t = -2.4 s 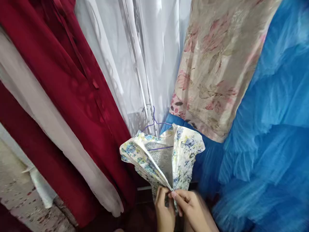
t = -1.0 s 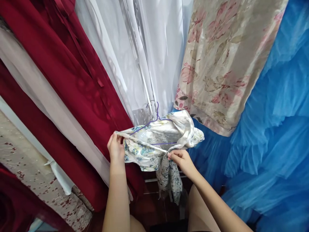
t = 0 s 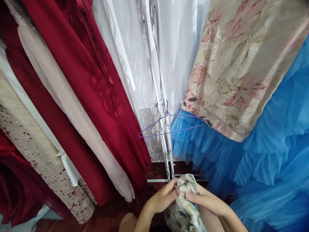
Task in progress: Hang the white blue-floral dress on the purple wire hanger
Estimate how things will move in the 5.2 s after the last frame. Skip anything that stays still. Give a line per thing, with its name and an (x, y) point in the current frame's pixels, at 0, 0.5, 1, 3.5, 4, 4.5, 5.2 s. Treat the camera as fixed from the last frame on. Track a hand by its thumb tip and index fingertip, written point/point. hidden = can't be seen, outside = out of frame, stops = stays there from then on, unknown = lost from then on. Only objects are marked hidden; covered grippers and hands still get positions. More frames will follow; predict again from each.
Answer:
white blue-floral dress: (184, 206) (175, 180) (164, 160) hidden hidden (163, 177) (164, 171)
purple wire hanger: (168, 122) (168, 122) (168, 122) hidden (160, 125) stops
left hand: (180, 187)/(183, 178) (145, 173)/(141, 170) (146, 138)/(149, 136) unknown
right hand: (185, 189)/(177, 187) (184, 147)/(183, 144) (180, 145)/(178, 146) unknown

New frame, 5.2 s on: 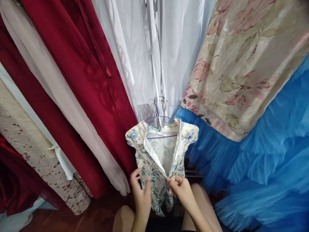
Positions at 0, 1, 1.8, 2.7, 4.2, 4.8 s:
white blue-floral dress: (160, 166) (161, 164) (171, 157) (180, 203) (193, 176) (165, 163)
left hand: (148, 175)/(140, 168) (152, 144)/(152, 136) (140, 150)/(140, 149) (169, 158)/(170, 161) (174, 189)/(172, 186) (133, 152)/(130, 156)
right hand: (166, 176)/(171, 187) (160, 131)/(162, 137) (178, 158)/(180, 166) unknown

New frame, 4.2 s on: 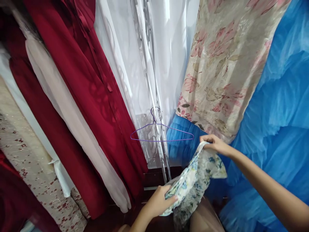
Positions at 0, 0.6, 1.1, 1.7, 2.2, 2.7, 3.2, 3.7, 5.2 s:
white blue-floral dress: (193, 180) (165, 170) (163, 163) (169, 170) (131, 204) (163, 168) (162, 170) (165, 172) (169, 160)
purple wire hanger: (157, 130) (157, 130) (157, 130) (134, 134) (138, 152) (161, 119) (162, 128) stops
left hand: (176, 196)/(174, 194) (134, 161)/(132, 166) (134, 129)/(131, 126) (133, 137)/(135, 137) (163, 143)/(159, 138) unknown
right hand: (202, 146)/(206, 148) (175, 133)/(171, 132) (175, 134)/(172, 135) (173, 144)/(168, 152) (170, 163)/(165, 143) (185, 145)/(185, 129) (179, 168)/(181, 172) (171, 186)/(176, 197) (169, 144)/(173, 149)

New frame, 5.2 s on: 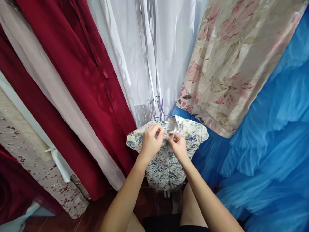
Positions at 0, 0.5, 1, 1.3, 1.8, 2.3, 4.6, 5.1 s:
white blue-floral dress: (167, 151) (172, 156) (192, 179) (173, 197) (168, 179) (159, 161) hidden hidden
right hand: (168, 136)/(171, 141) (185, 162)/(188, 170) (185, 166)/(170, 170) (184, 198)/(176, 195) (184, 156)/(184, 154) (174, 134)/(175, 137) (200, 218)/(178, 202) unknown

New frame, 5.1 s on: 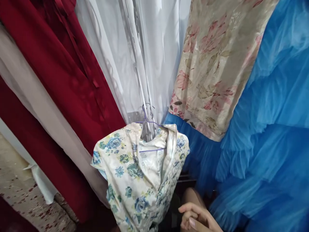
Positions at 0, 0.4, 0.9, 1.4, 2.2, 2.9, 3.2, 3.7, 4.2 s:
white blue-floral dress: hidden (151, 170) (150, 172) (150, 174) (150, 165) (152, 168) (148, 158) (170, 184) (189, 211)

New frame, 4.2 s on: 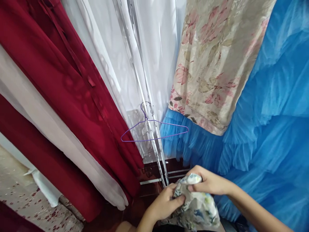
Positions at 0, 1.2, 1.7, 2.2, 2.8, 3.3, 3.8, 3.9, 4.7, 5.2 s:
white blue-floral dress: (196, 206) (153, 166) (164, 162) (164, 155) (117, 217) (125, 215) (155, 183) (159, 169) (158, 168) (159, 166)
purple wire hanger: (150, 128) (150, 128) (150, 128) (146, 116) (110, 164) (122, 164) (163, 123) (158, 116) (156, 125) (156, 125)
left hand: (185, 196)/(187, 193) (114, 133)/(115, 131) (130, 131)/(133, 135) (133, 124)/(134, 129) (130, 131)/(144, 144) (149, 135)/(158, 145) (128, 143)/(138, 143) (125, 157)/(135, 151) (148, 181)/(143, 173) (147, 182)/(139, 175)
right hand: (190, 192)/(199, 192) (166, 130)/(161, 127) (184, 123)/(192, 127) (183, 109)/(181, 112) (158, 169)/(149, 141) (166, 166)/(161, 146) (187, 148)/(185, 127) (183, 137)/(181, 117) (167, 178)/(172, 181) (165, 176)/(169, 183)

